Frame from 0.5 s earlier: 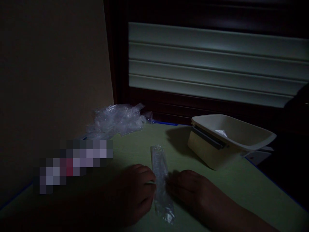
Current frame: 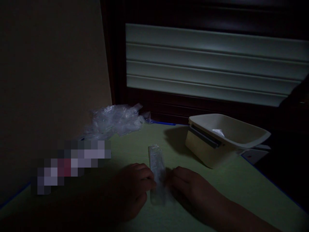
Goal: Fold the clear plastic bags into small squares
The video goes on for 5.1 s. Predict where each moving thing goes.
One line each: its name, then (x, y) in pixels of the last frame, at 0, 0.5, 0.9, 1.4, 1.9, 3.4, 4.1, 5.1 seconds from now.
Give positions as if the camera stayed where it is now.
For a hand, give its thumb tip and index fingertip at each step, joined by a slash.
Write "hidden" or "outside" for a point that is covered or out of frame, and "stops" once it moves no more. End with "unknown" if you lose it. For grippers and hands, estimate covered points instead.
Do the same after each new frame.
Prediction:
clear plastic bag: (157, 177) (158, 172) (162, 168) (158, 170) (158, 170) (158, 164) (158, 171) (158, 192)
left hand: (142, 190)/(157, 193) (149, 181)/(153, 186) (153, 177)/(152, 183) (153, 174)/(152, 183) (154, 177)/(156, 178) (148, 177)/(159, 174) (151, 168)/(149, 172) (157, 196)/(149, 177)
right hand: (171, 186)/(167, 192) (172, 191)/(164, 189) (165, 183)/(168, 193) (167, 180)/(170, 176) (164, 180)/(160, 184) (168, 173)/(163, 176) (163, 175)/(166, 184) (164, 182)/(158, 183)

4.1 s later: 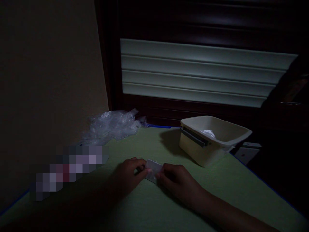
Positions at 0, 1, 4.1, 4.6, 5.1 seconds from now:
clear plastic bag: (154, 171) (154, 191) (208, 137) hidden hidden
left hand: (147, 169)/(145, 174) (153, 196)/(145, 178) (139, 175)/(147, 177) (140, 177)/(146, 170) (142, 180)/(146, 168)
right hand: (158, 175)/(161, 183) (159, 181)/(153, 183) (195, 127)/(194, 125) (166, 109)/(165, 112) (105, 145)/(100, 144)

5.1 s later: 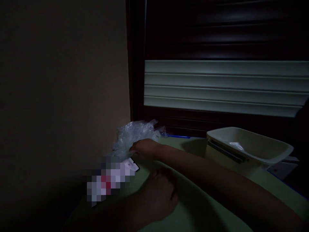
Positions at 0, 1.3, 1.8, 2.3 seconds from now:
left hand: (178, 193)/(179, 181) (112, 161)/(112, 155) (116, 161)/(114, 156) (120, 147)/(117, 142)
right hand: (137, 154)/(131, 154) (135, 153)/(135, 151) (136, 154)/(135, 149) (137, 152)/(136, 147)

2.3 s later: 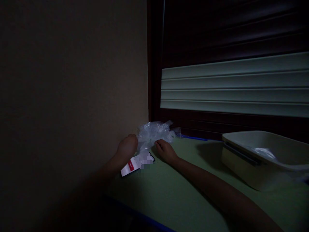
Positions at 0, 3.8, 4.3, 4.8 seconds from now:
clear plastic bag: (145, 143) (194, 178) (202, 171) (199, 180)
right hand: (153, 146)/(153, 142) (209, 174)/(207, 174) (224, 160)/(222, 159) (215, 160)/(219, 168)

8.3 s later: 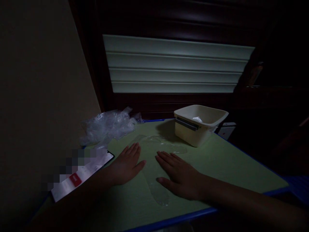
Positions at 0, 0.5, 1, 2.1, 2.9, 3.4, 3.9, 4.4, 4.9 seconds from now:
left hand: (144, 163)/(140, 149) (144, 163)/(140, 148) (144, 162)/(138, 149) (143, 163)/(138, 149) (145, 163)/(139, 149) (144, 178)/(153, 173) (151, 174)/(152, 176) (153, 173)/(146, 178) (155, 171)/(152, 172)
right hand: (159, 182)/(157, 157) (185, 182)/(177, 158) (142, 150)/(141, 142) (153, 148)/(153, 139) (161, 190)/(157, 185) (162, 176)/(162, 178) (164, 187)/(155, 172) (159, 171)/(156, 168) (162, 165)/(156, 153)

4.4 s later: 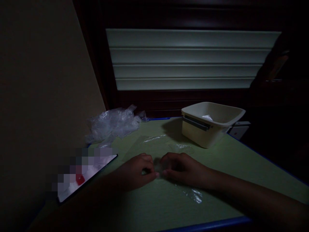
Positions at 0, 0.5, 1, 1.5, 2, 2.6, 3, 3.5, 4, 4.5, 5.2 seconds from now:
left hand: (157, 175)/(150, 180) (159, 173)/(157, 174) (161, 181)/(160, 184) (161, 181)/(160, 183) (157, 174)/(155, 178) (159, 187)/(158, 187) (163, 184)/(159, 185) (162, 182)/(158, 187) (163, 188)/(157, 188) (163, 191)/(155, 193) (163, 188)/(159, 186)
right hand: (164, 174)/(161, 170) (167, 166)/(161, 153) (168, 167)/(165, 171) (170, 156)/(163, 154) (171, 166)/(168, 168) (175, 184)/(174, 187) (176, 182)/(173, 184) (179, 189)/(167, 182) (171, 174)/(169, 176) (168, 172)/(166, 159) (169, 169)/(165, 157)

